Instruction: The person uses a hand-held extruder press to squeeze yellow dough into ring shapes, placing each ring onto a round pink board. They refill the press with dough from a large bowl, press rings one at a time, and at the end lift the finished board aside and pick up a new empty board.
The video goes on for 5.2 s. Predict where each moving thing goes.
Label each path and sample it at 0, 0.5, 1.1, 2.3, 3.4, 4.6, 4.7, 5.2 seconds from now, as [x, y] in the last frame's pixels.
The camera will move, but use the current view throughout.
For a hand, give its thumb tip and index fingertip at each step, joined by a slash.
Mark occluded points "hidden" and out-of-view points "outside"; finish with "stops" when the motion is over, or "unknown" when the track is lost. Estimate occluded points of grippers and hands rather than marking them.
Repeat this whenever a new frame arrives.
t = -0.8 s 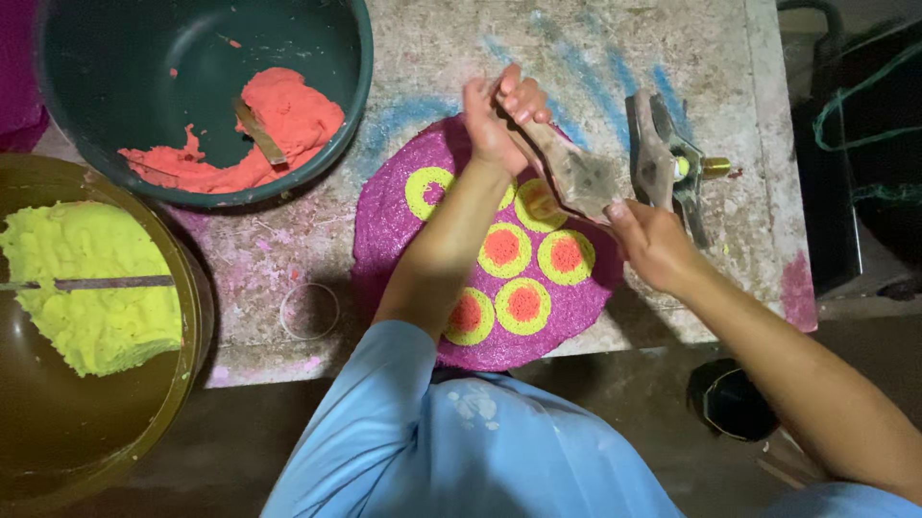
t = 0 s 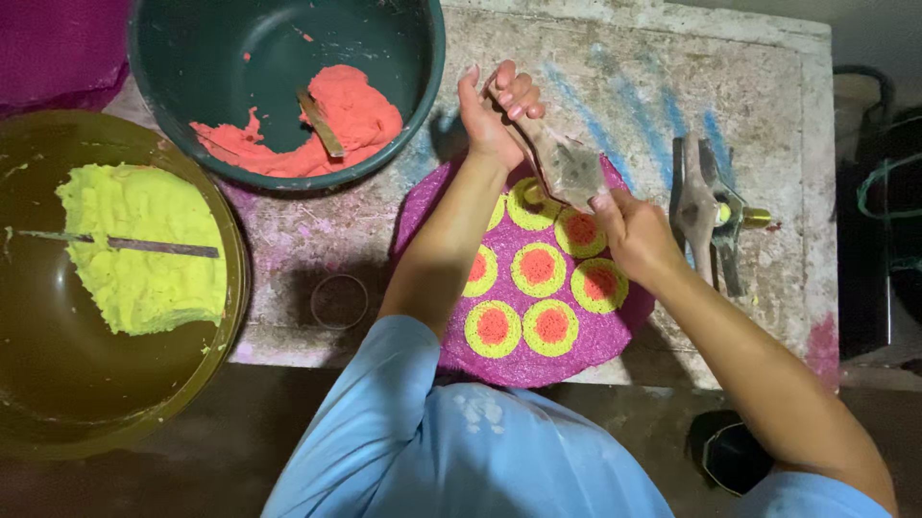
extruder press with orange dough: [569, 170] [542, 164] [509, 168] [775, 259] [746, 310] stops
round pink mat with dough rings: [526, 268] [526, 268] [526, 268] [526, 268] [525, 260] [773, 110] [759, 112] [755, 111]
left hand: [473, 56]/[498, 81] [441, 45]/[471, 66] [404, 73]/[431, 101] [396, 262]/[397, 239] [426, 242]/[432, 219] [732, 48]/[752, 10] [686, 74]/[700, 45] [429, 230]/[403, 180]
right hand: [597, 196]/[600, 204] [575, 194]/[574, 221] [543, 192]/[546, 203] [729, 315]/[716, 313] [642, 261]/[649, 249] outside [903, 82]/outside [667, 283]/[740, 237]

